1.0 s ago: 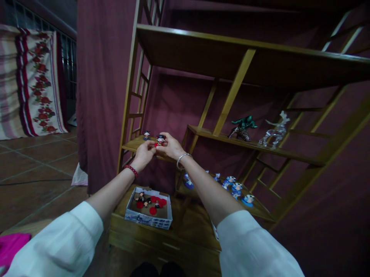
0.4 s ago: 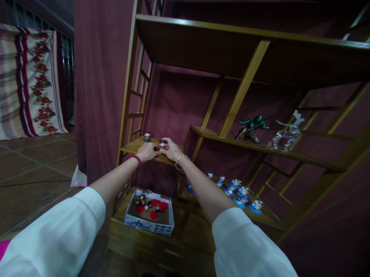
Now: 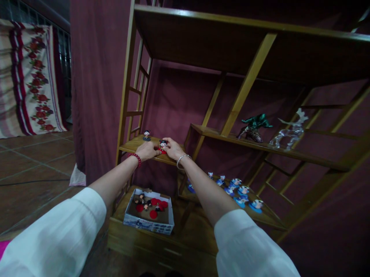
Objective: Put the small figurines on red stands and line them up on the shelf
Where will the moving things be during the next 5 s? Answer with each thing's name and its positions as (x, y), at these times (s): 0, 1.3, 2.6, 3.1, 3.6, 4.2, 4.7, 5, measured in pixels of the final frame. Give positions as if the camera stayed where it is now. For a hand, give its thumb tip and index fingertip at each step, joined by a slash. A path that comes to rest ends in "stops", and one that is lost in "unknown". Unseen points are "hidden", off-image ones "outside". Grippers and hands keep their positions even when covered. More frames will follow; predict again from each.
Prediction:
left hand: (162, 152)/(160, 151) (163, 152)/(160, 150) (159, 150)/(165, 145) (157, 150)/(164, 141) (158, 151)/(165, 142) (160, 150)/(164, 146) (161, 153)/(161, 152) (162, 154)/(160, 153)

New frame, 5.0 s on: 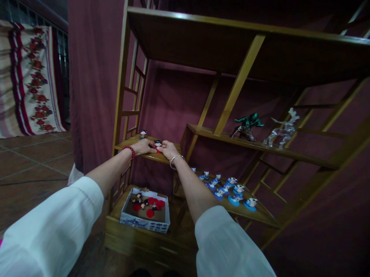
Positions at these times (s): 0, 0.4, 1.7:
left hand: (157, 152)/(155, 152) (156, 152)/(155, 152) (151, 147)/(152, 146)

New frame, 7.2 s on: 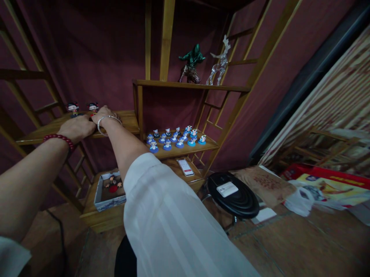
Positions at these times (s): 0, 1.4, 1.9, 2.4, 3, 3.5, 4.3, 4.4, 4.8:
left hand: (96, 124)/(91, 124) (95, 120)/(95, 121) (96, 120)/(95, 120) (95, 119)/(94, 121) (100, 117)/(98, 115) (102, 123)/(101, 118) (100, 124)/(98, 124) (98, 125)/(97, 125) (91, 131)/(85, 125)

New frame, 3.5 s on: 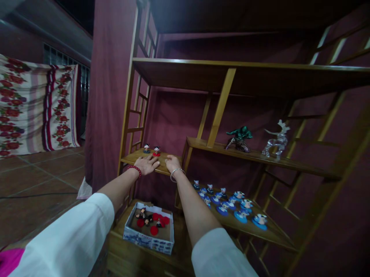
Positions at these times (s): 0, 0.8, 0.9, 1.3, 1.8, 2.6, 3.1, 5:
left hand: (159, 163)/(159, 158) (158, 163)/(156, 161) (157, 163)/(155, 162) (153, 167)/(151, 161) (164, 200)/(165, 184) (194, 271)/(202, 261) (203, 237)/(209, 224) unknown
right hand: (166, 160)/(166, 156) (165, 160)/(165, 156) (165, 160)/(164, 155) (165, 186)/(159, 178) (171, 212)/(165, 204) (202, 269)/(195, 263) (207, 241)/(203, 225) (159, 238)/(158, 237)

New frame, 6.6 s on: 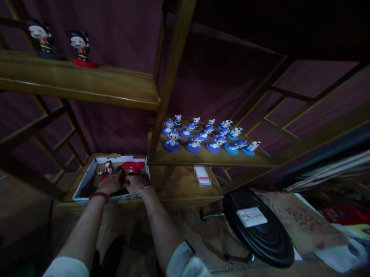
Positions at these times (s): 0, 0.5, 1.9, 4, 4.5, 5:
small black-haired figurine: hidden hidden (126, 178) hidden (133, 174) (133, 171)

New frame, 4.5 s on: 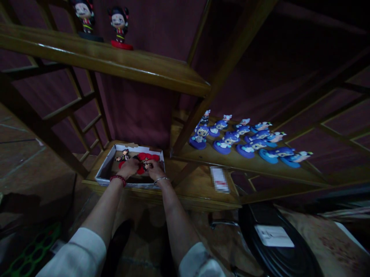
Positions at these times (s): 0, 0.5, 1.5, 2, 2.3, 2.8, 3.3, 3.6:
round red stand: (140, 169) (141, 167) (146, 164) stops
left hand: (136, 167)/(140, 169) (139, 165)/(142, 167) (147, 164)/(149, 162) (148, 163)/(149, 160) (145, 163)/(148, 159) stops
right hand: (147, 166)/(144, 163) (146, 165)/(146, 159) (148, 167)/(149, 160) (148, 166)/(149, 160) (147, 165)/(148, 159) (148, 162)/(150, 157) stops

